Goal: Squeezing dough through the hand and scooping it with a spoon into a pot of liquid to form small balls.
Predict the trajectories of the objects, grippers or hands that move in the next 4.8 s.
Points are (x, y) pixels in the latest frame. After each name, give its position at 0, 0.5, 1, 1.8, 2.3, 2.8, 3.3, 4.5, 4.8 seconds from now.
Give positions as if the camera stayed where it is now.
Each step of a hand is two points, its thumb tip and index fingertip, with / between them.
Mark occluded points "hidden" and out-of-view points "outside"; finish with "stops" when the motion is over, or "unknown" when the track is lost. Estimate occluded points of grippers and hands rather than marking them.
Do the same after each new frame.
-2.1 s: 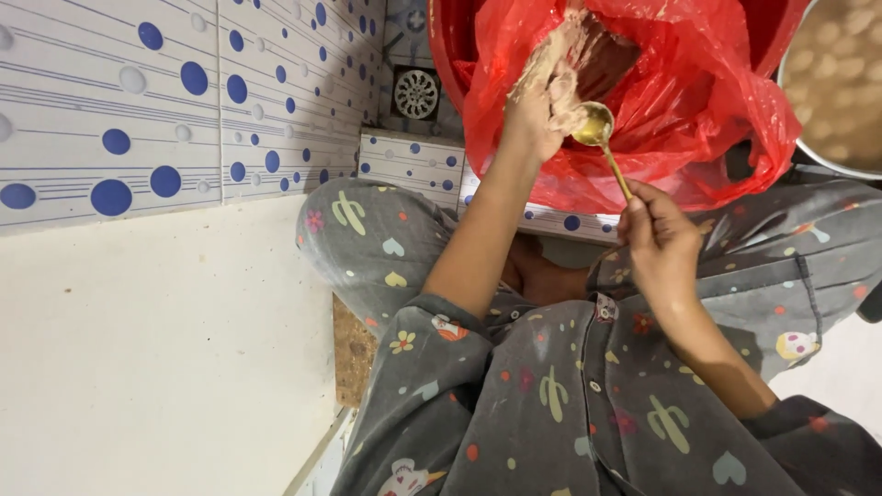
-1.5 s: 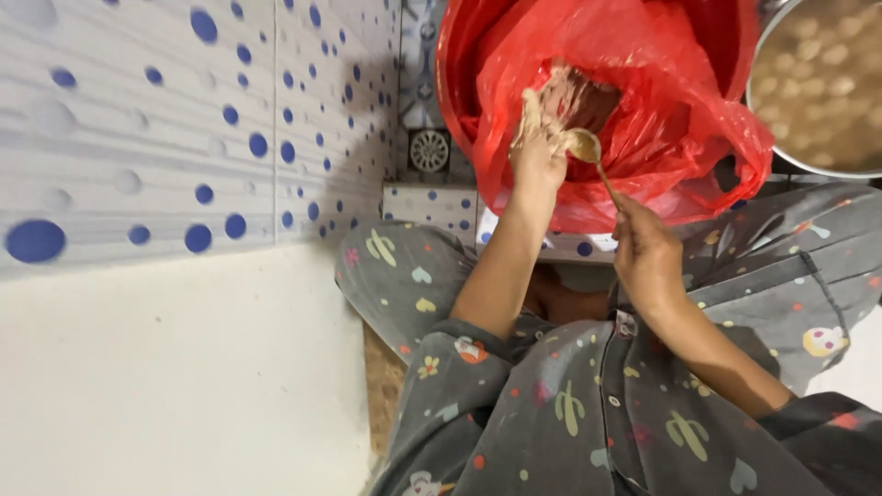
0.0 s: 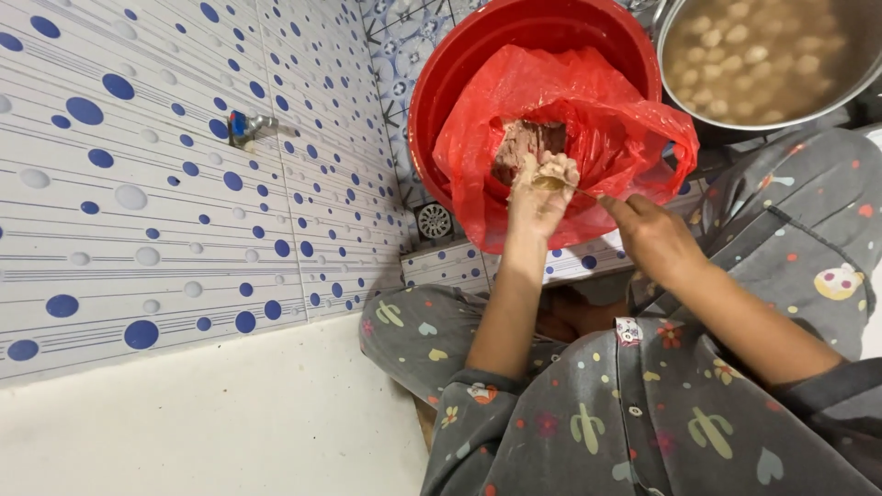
gold metal spoon: (571, 189) (607, 143) (743, 78) (759, 73) (753, 75) (753, 75) (752, 75) (744, 73) (652, 93)
handful of beige dough: (547, 176) (524, 175) (535, 177) (533, 173) (533, 180) (530, 170) (534, 182) (536, 167) (530, 166)
left hand: (526, 154)/(549, 153) (516, 152)/(524, 134) (560, 171)/(549, 164) (527, 153)/(545, 172) (565, 173)/(545, 176) (536, 157)/(544, 162) (562, 175)/(550, 170) (541, 159)/(550, 158) (556, 161)/(549, 148)
right hand: (623, 216)/(605, 203) (672, 196)/(644, 171) (773, 117)/(769, 108) (786, 111)/(780, 104) (781, 111)/(773, 103) (781, 111)/(772, 103) (779, 112)/(771, 104) (777, 112)/(771, 102) (709, 122)/(702, 113)

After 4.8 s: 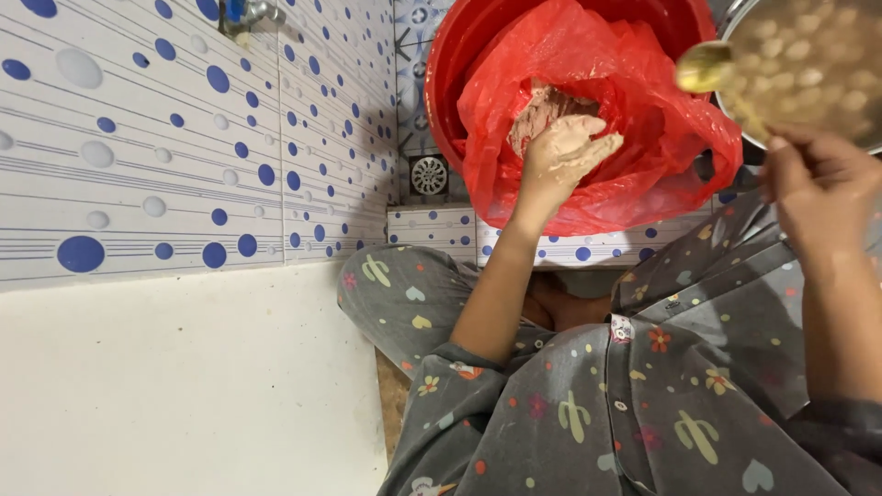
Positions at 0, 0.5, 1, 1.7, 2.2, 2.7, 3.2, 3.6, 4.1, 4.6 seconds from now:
gold metal spoon: (725, 91) (625, 124) (601, 144) (826, 105) (850, 129) (823, 95) (809, 99) stops
handful of beige dough: (576, 142) (582, 161) (573, 164) (551, 167) (543, 173) (544, 141) (541, 138) hidden hidden hidden
small dough ball: hidden (575, 144) (563, 144) (806, 83) hidden hidden hidden hidden hidden hidden
left hand: (608, 143)/(602, 127) (617, 158)/(598, 155) (602, 158)/(593, 145) (573, 164)/(554, 179) (563, 169)/(543, 181) (567, 136)/(555, 140) (555, 151)/(552, 134) (531, 146)/(528, 135) (532, 135)/(534, 122) (514, 135)/(505, 130)
right hand: (776, 138)/(771, 127) (690, 172)/(674, 154) (650, 192)/(633, 173) (856, 146)/(845, 143) outside/(871, 148) (849, 141)/(833, 136) (838, 143)/(822, 134) (828, 146)/(815, 134) (833, 136)/(826, 127) (830, 139)/(821, 129)

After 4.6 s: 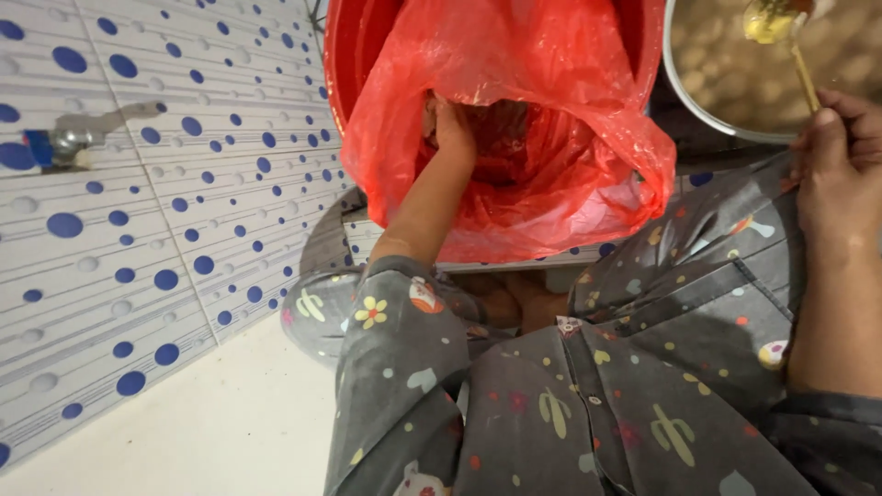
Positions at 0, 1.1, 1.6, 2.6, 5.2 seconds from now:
gold metal spoon: (794, 50) (794, 39) (802, 26) (808, 22) hidden
handful of beige dough: hidden (419, 151) (431, 152) (446, 160) (446, 140)
left hand: (456, 116)/(449, 107) (412, 132)/(411, 118) (437, 128)/(412, 123) (452, 134)/(441, 126) (467, 123)/(452, 101)
right hand: (824, 115)/(817, 96) (826, 102)/(817, 87) (838, 90)/(826, 73) (844, 86)/(831, 73) unknown

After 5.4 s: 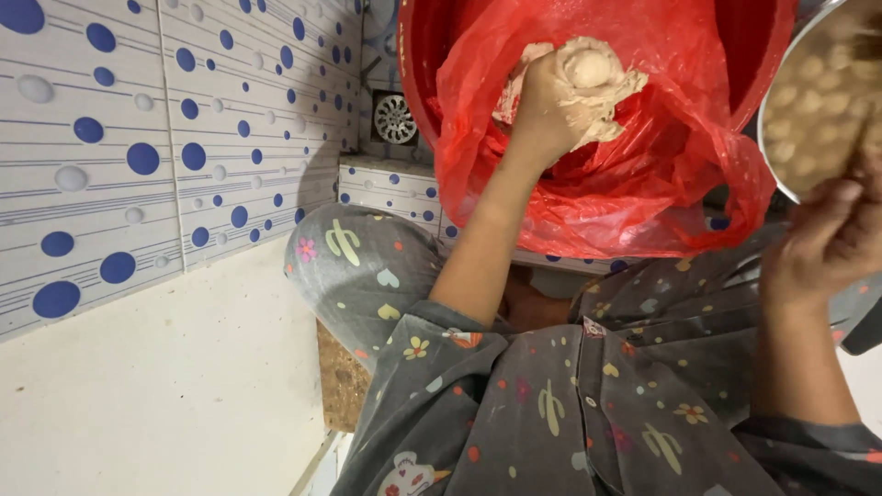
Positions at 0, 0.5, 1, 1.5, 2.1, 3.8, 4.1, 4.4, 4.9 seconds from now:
gold metal spoon: (868, 76) (724, 71) (665, 68) (623, 90) (852, 123) hidden hidden hidden outside
handful of beige dough: (595, 99) (595, 93) (595, 102) (586, 112) (544, 109) (556, 119) (552, 118) (549, 117) (532, 121)
small dough ball: (588, 68) (591, 71) (593, 74) (586, 77) (829, 95) hidden hidden hidden hidden
left hand: (625, 93)/(614, 69) (616, 74)/(618, 60) (637, 120)/(615, 76) (613, 99)/(603, 83) (575, 113)/(544, 114) (560, 122)/(553, 99) (560, 123)/(552, 106) (558, 113)/(554, 90) (554, 79)/(561, 72)
right hand: (855, 189)/(826, 186) (763, 149)/(756, 130) (732, 143)/(714, 122) (671, 154)/(665, 129) (876, 175)/(862, 163) unknown

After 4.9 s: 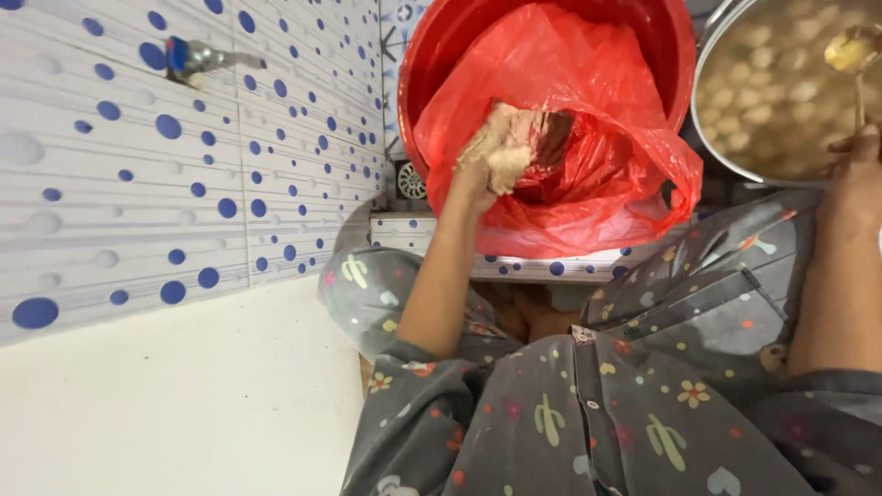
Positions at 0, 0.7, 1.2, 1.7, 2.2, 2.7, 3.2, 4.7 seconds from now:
gold metal spoon: (857, 76) (869, 97) (858, 93) (864, 73) (597, 73) (510, 94) (561, 83) (687, 64)
handful of beige dough: (499, 152) (504, 155) (499, 158) (508, 158) (507, 148) (522, 146) (519, 148) (495, 161)
left hand: (504, 117)/(516, 113) (494, 134)/(511, 141) (502, 136)/(506, 127) (517, 149)/(499, 145) (535, 136)/(512, 145) (542, 154)/(519, 125) (532, 156)/(517, 141) (503, 140)/(495, 130)
right hand: (869, 128)/(851, 120) (868, 159)/(843, 160) (872, 144)/(831, 165) (870, 165)/(856, 171) (572, 151)/(570, 151) (520, 152)/(521, 146) (558, 158)/(553, 167) (660, 118)/(673, 90)

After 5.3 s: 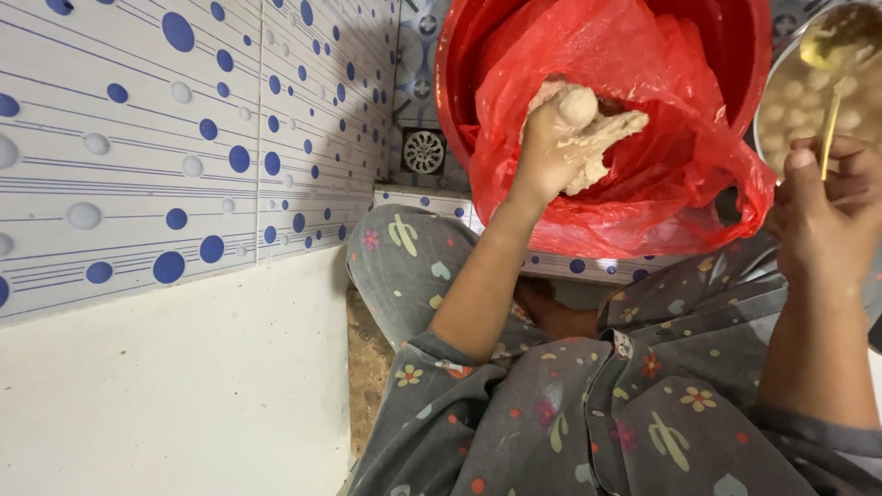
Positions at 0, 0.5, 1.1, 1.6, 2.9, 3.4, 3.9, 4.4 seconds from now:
gold metal spoon: (836, 85) (772, 105) (735, 103) (647, 108) (643, 110) (620, 131) (854, 119) hidden
handful of beige dough: (588, 139) (588, 137) (584, 137) (592, 151) (591, 151) (585, 151) (565, 145) (576, 140)
small dough ball: hidden hidden hidden (589, 124) (582, 117) (594, 122) (836, 95) hidden
left hand: (574, 90)/(624, 109) (618, 135)/(604, 102) (603, 113)/(602, 118) (623, 146)/(612, 125) (623, 137)/(620, 115) (593, 144)/(596, 137) (597, 134)/(587, 118) (604, 128)/(583, 132)
right hand: (801, 148)/(806, 147) (772, 167)/(760, 169) (759, 169)/(746, 176) (706, 172)/(699, 148) (696, 172)/(687, 148) (667, 179)/(654, 173) (876, 169)/(869, 153) outside

